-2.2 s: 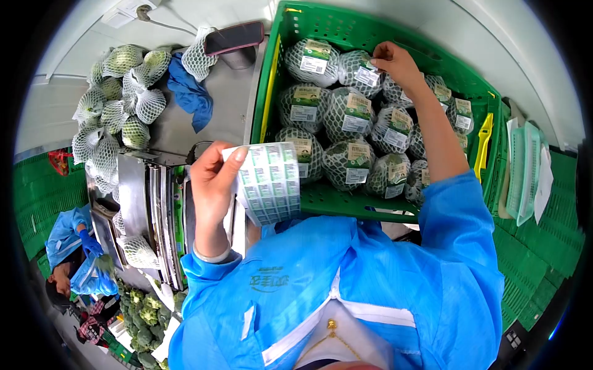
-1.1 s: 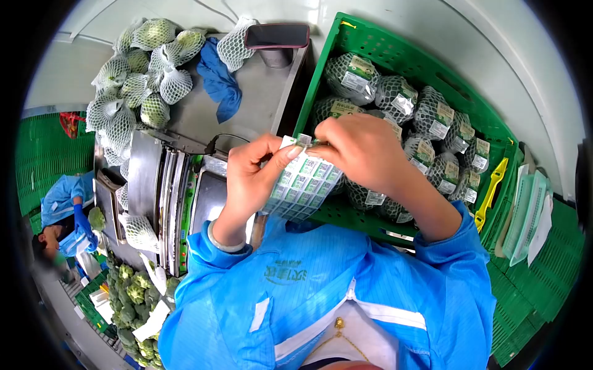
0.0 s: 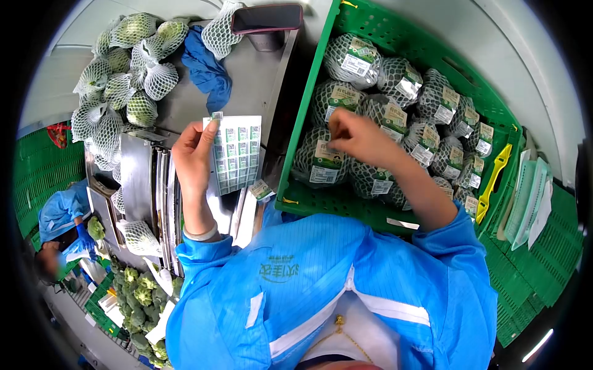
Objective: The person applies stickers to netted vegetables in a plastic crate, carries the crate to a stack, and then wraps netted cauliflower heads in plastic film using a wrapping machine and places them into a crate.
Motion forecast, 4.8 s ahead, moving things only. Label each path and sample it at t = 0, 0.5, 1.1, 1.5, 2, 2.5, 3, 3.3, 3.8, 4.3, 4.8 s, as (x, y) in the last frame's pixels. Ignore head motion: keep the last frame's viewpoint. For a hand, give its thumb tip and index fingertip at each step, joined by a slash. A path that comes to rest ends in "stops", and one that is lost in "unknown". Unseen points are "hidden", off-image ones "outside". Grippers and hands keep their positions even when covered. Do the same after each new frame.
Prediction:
sheet of stickers: (235, 153) (314, 137) (486, 186) (524, 203) (524, 203) (524, 203) hidden hidden hidden hidden hidden
green plastic crate of labelled vegetables: (403, 125) (403, 125) (403, 125) (403, 125) (412, 134) (412, 282) (379, 353) (370, 362) (357, 368) (356, 352) (358, 350)
left hand: (214, 124)/(217, 130) (358, 114)/(361, 105) (484, 155)/(506, 134) (478, 140)/(488, 120) (376, 131)/(364, 109) (441, 282)/(441, 268) (425, 352)/(432, 344) (411, 358)/(416, 353) (386, 362)/(388, 359) (378, 344)/(378, 343) (370, 349)/(370, 346)
right hand: (328, 146)/(334, 131) (388, 190)/(383, 159) (549, 210)/(557, 209) (470, 190)/(483, 174) (489, 187)/(492, 181) (422, 331)/(424, 324) outside outside outside (337, 355)/(335, 354) (346, 346)/(345, 344)

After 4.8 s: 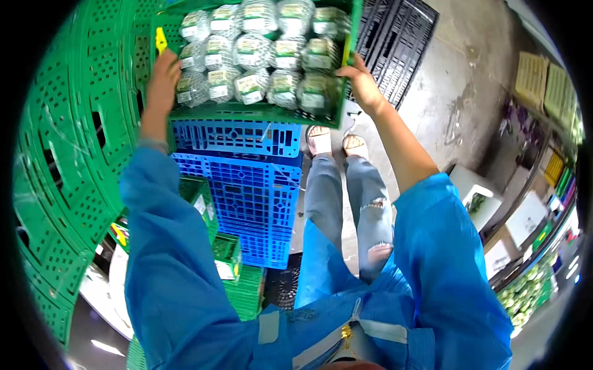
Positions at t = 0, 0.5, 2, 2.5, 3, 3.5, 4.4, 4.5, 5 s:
green plastic crate of labelled vegetables: (255, 55) (273, 68) hidden hidden hidden hidden hidden hidden hidden
green folding plastic crate: hidden hidden (368, 364) (363, 362) (361, 359) (365, 359) (388, 365) stops
left hand: (165, 56)/(171, 51) (306, 257)/(306, 249) (388, 354)/(389, 353) (367, 356)/(366, 357) (365, 358)/(366, 356) (374, 358)/(375, 357) (437, 348)/(441, 345) (435, 347)/(440, 344) (428, 348)/(434, 343)
right hand: (340, 69)/(338, 54) (413, 303)/(417, 291) (366, 360)/(364, 360) (356, 363)/(355, 363) (357, 353)/(357, 354) (343, 362)/(341, 362) (380, 362)/(379, 363) (393, 362)/(393, 364) (423, 349)/(427, 349)

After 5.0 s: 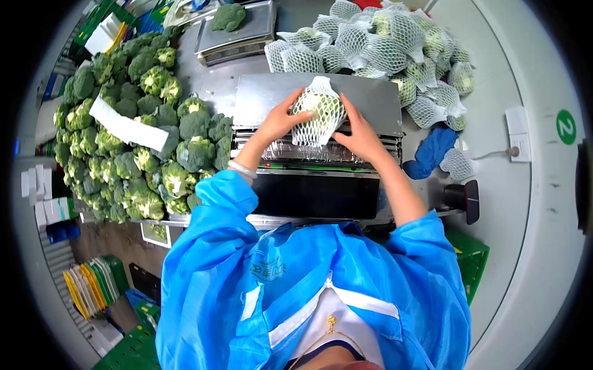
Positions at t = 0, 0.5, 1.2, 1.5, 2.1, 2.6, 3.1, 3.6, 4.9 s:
vegetable head in white foam net: (318, 113) (315, 113) (318, 112) (310, 152) (307, 201) (304, 265) (373, 300) (443, 289) hidden
left hand: (310, 114)/(297, 92) (263, 147)/(258, 153) (312, 127)/(310, 92) (298, 140)/(302, 138) (268, 186)/(267, 197) (318, 231)/(312, 226) (392, 281)/(391, 280) (446, 281)/(462, 272) (227, 71)/(234, 80)
right hand: (335, 133)/(345, 96) (363, 155)/(367, 160) (333, 112)/(340, 107) (336, 153)/(337, 151) (352, 196)/(354, 207) (313, 247)/(310, 235) (410, 313)/(422, 299) (454, 296)/(452, 279) (390, 92)/(382, 92)

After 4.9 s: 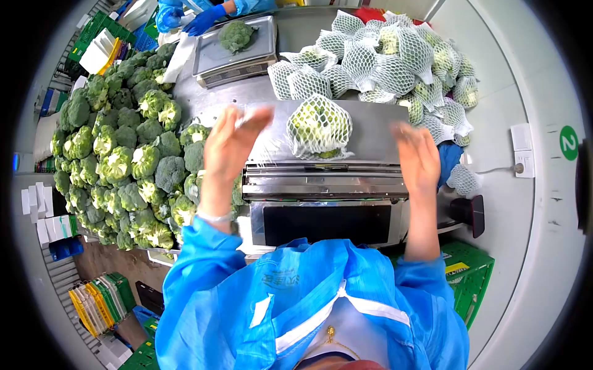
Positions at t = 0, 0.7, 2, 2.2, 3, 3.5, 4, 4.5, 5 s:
green folding plastic crate: (468, 277) (468, 277) (468, 277) (468, 277) (468, 277) (466, 316) (429, 290) (420, 297) (418, 299)
vegetable head in white foam net: (319, 127) (321, 169) (327, 295) (338, 311) (443, 303) (441, 275) hidden hidden hidden
left hand: (240, 118)/(249, 126) (313, 181)/(307, 154) (327, 258)/(325, 254) (358, 269)/(353, 268) (467, 290)/(476, 283) (454, 282)/(460, 269) (359, 284)/(357, 283) (371, 277)/(370, 275) (371, 270)/(378, 273)
right hand: (411, 135)/(403, 134) (347, 170)/(356, 158) (335, 272)/(326, 272) (355, 293)/(346, 288) (448, 314)/(445, 300) (446, 284)/(448, 279) (399, 319)/(409, 316) (400, 321)/(405, 322) (399, 326)/(406, 325)

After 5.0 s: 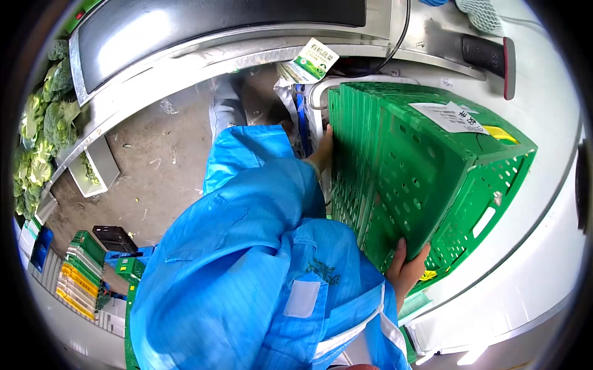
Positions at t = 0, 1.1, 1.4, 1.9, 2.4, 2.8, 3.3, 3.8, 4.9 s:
green folding plastic crate: (431, 185) (423, 197) (427, 202) (529, 165) stops
right hand: (400, 241)/(413, 238) (404, 257)/(415, 251) (390, 256)/(404, 250) unknown

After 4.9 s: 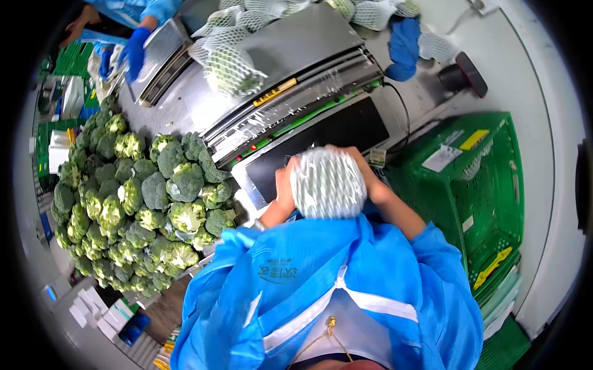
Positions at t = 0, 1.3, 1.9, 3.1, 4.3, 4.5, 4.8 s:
vegetable head in white foam net: (327, 183) (457, 183) (465, 187) hidden hidden hidden hidden
vegetable head in white foam net: (231, 70) (231, 70) (231, 70) (237, 66) (261, 60) (261, 66) (274, 104)
left hand: (308, 170)/(303, 165) (484, 189)/(489, 182) (397, 204)/(392, 200) (227, 68)/(213, 64) (231, 61)/(232, 61) (261, 81)/(236, 57) (255, 107)/(262, 104)
right hand: (331, 156)/(325, 160) (462, 197)/(460, 179) (388, 206)/(375, 201) (261, 75)/(250, 42) (279, 34)/(283, 36) (278, 40)/(281, 47) (296, 92)/(309, 91)

